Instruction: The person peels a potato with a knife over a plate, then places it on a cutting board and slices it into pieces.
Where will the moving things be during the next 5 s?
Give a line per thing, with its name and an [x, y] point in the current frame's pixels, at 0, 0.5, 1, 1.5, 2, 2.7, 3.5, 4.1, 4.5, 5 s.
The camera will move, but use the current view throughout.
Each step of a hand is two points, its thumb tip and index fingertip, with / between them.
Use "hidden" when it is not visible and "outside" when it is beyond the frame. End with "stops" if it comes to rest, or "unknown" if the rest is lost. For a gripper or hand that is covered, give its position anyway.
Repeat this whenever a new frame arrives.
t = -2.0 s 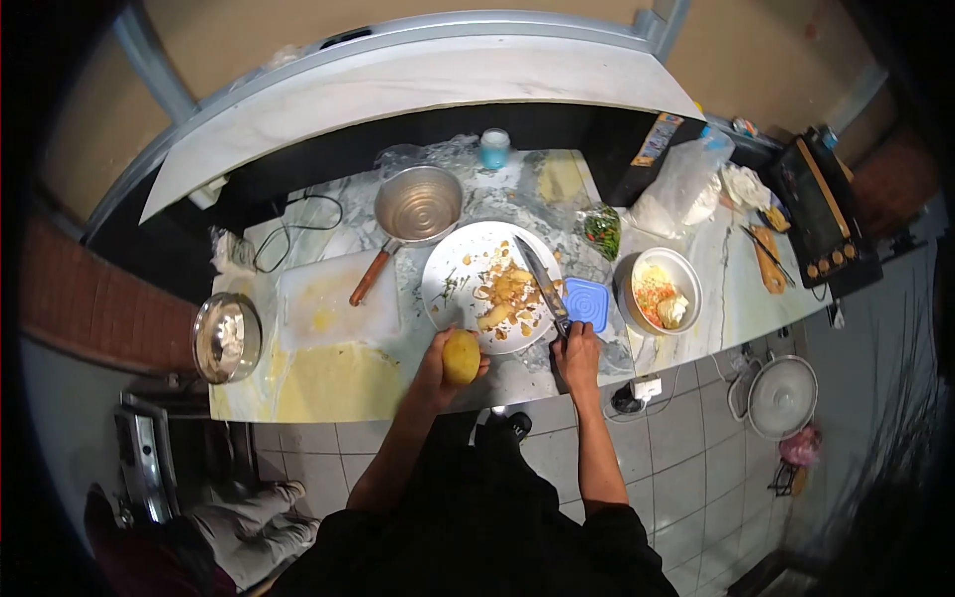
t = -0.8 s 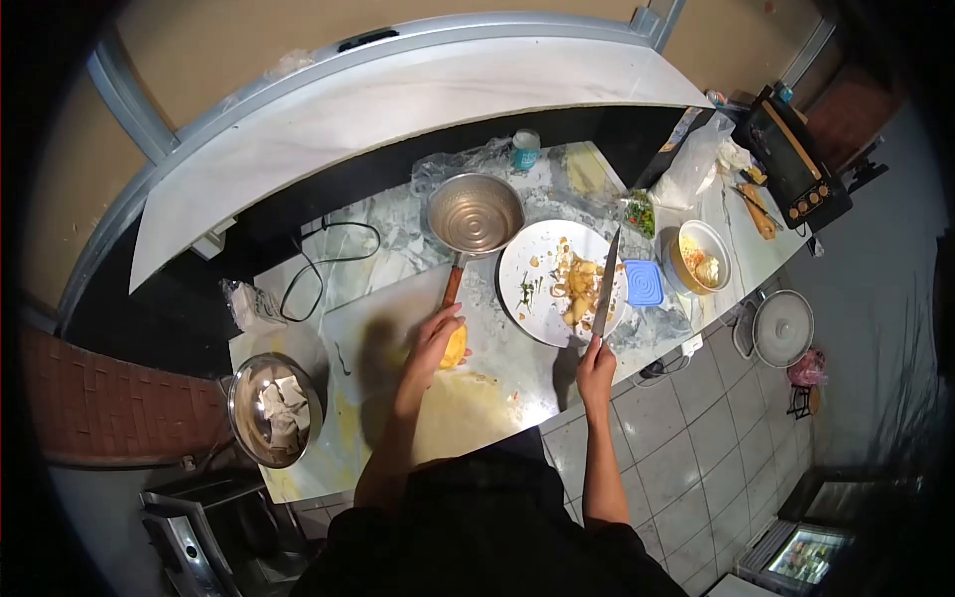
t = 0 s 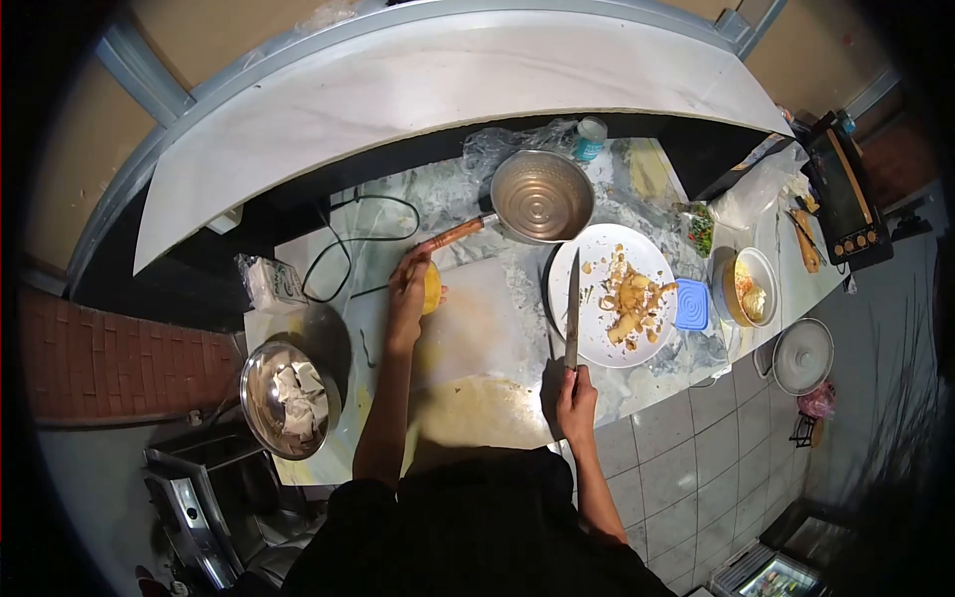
peeled yellow potato: [428, 288] [470, 317] [471, 315] [478, 320] stops
kitchen knife: [571, 325] [507, 327] [498, 325] [496, 325] [489, 323] [488, 321] [509, 326] [495, 322] stops
left hand: [425, 255]/[430, 248] [480, 314]/[467, 290] [468, 307]/[464, 284] [470, 309]/[471, 295] [465, 316]/[466, 300] [465, 321]/[462, 302] [488, 328]/[473, 305] [486, 330]/[473, 305] [479, 325]/[472, 307] [471, 313]/[468, 299]
right hand: [569, 370]/[568, 380] [510, 372]/[518, 376] [503, 371]/[512, 367] [500, 373]/[510, 375] [495, 370]/[506, 372] [494, 367]/[506, 369] [512, 366]/[523, 367] [507, 367]/[519, 365] [506, 365]/[516, 367] [502, 366]/[512, 370]

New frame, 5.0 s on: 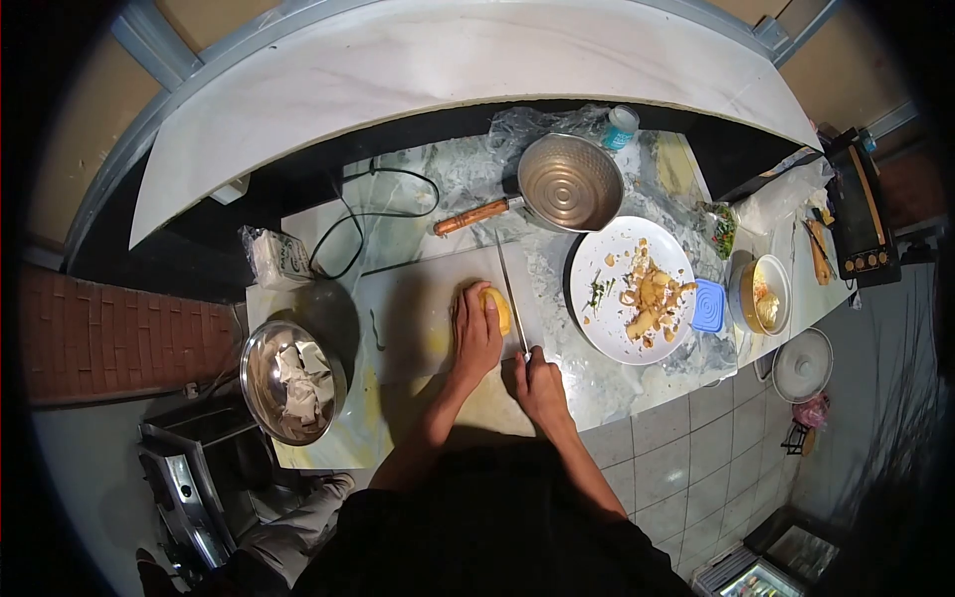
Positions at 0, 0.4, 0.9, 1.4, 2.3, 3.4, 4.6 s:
kitchen knife: [515, 310] [507, 313] [505, 319] [505, 317] [500, 312] [494, 297] [494, 296]
right hand: [519, 356]/[528, 361] [511, 359]/[523, 364] [509, 358]/[523, 366] [510, 356]/[522, 364] [507, 351]/[520, 363] [503, 344]/[518, 355] [504, 343]/[516, 345]

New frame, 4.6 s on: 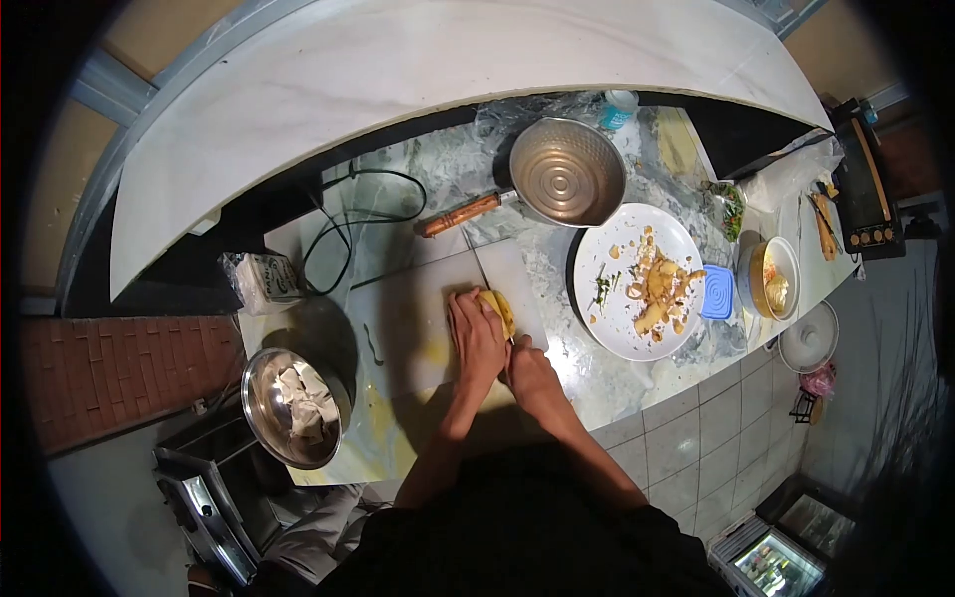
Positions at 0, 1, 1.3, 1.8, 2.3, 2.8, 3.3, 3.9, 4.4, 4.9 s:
kitchen knife: [494, 300] [501, 319] [498, 320] [503, 316] [506, 312] [511, 306] [503, 315] [508, 305] [498, 315] [495, 313]
left hand: [486, 306]/[477, 298] [484, 304]/[479, 289] [497, 321]/[482, 299] [486, 311]/[479, 289] [503, 322]/[483, 292] [509, 341]/[477, 294] [498, 340]/[480, 296] [491, 318]/[484, 291] stops
right hand: [508, 350]/[520, 349] [517, 369]/[533, 361] [514, 370]/[529, 363] [516, 370]/[527, 369] [515, 368]/[527, 366] [521, 361]/[533, 361] [515, 370]/[526, 368] [518, 365]/[530, 362] [507, 367]/[522, 364] [512, 372]/[528, 372]

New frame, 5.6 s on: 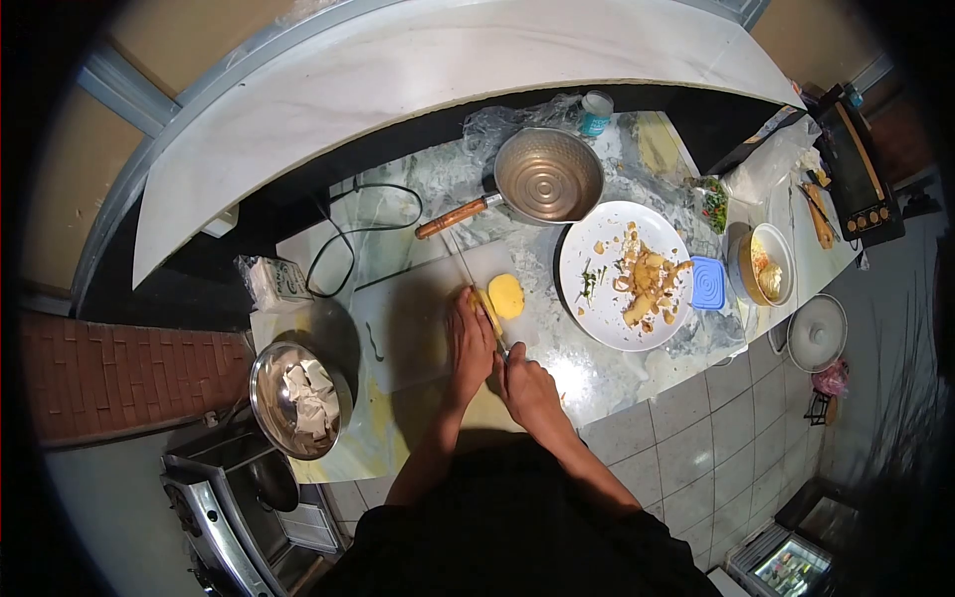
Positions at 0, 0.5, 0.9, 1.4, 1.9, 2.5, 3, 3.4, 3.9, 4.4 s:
right hand: [500, 359]/[517, 361] [494, 354]/[513, 360] [494, 348]/[511, 354] [495, 364]/[510, 360] [505, 370]/[512, 356] [511, 372]/[518, 361] [516, 381]/[523, 370] [505, 362]/[519, 357] [510, 367]/[519, 362] [506, 360]/[521, 359]

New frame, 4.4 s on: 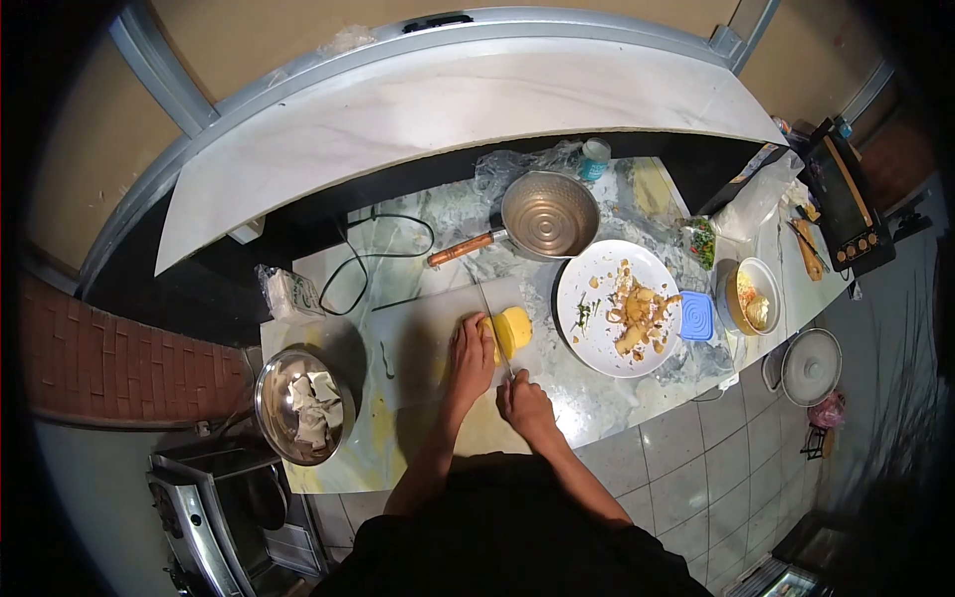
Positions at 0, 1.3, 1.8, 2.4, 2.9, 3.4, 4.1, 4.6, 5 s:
left hand: [486, 330]/[482, 315] [483, 338]/[482, 318] [484, 335]/[481, 315] [486, 335]/[482, 318] [484, 337]/[480, 322] [481, 337]/[477, 322] [487, 337]/[483, 322] [483, 337]/[480, 323] [482, 306]/[481, 289]

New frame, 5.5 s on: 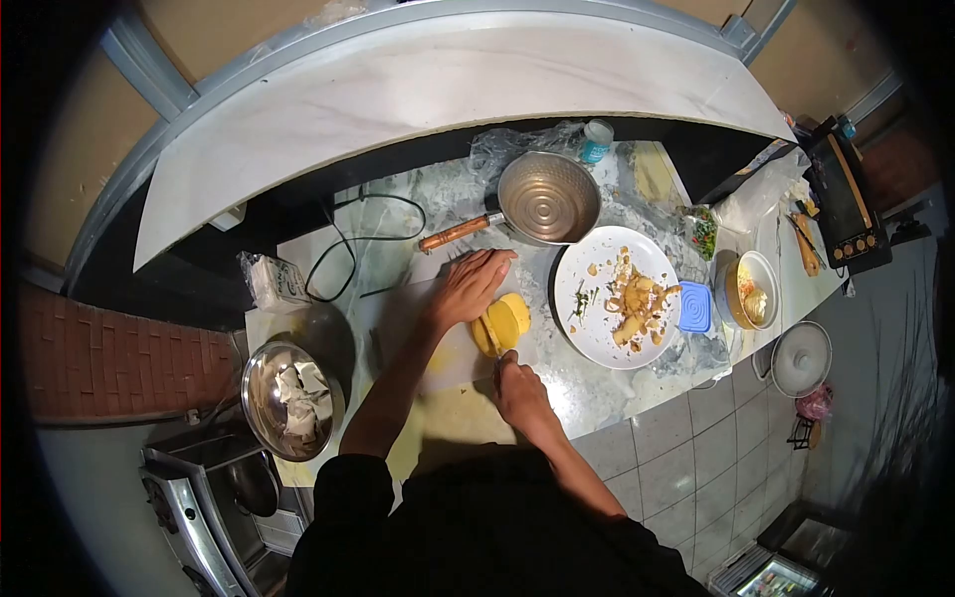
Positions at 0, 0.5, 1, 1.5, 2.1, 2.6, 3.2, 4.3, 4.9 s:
peeled yellow potato: [485, 334] [485, 334] [465, 336] [468, 353] [459, 357] [457, 368] [442, 368] [461, 352] [458, 342]
kitchen knife: [486, 325] [486, 326] [472, 322] [473, 326] [475, 344] [474, 357] [470, 367] stops
left hand: [504, 267]/[511, 258] [488, 272]/[491, 250] [431, 316]/[470, 310] [439, 335]/[467, 323] [441, 348]/[467, 311] [421, 369]/[470, 337] [479, 421]/[468, 329] [515, 372]/[476, 323] [519, 374]/[471, 302]
right hand: [501, 383]/[509, 366] [497, 376]/[508, 366] [484, 378]/[496, 383] [497, 414]/[508, 401] [497, 427]/[512, 421] [496, 433]/[511, 426] [495, 443]/[511, 437] [496, 420]/[511, 413] [504, 408]/[519, 412]

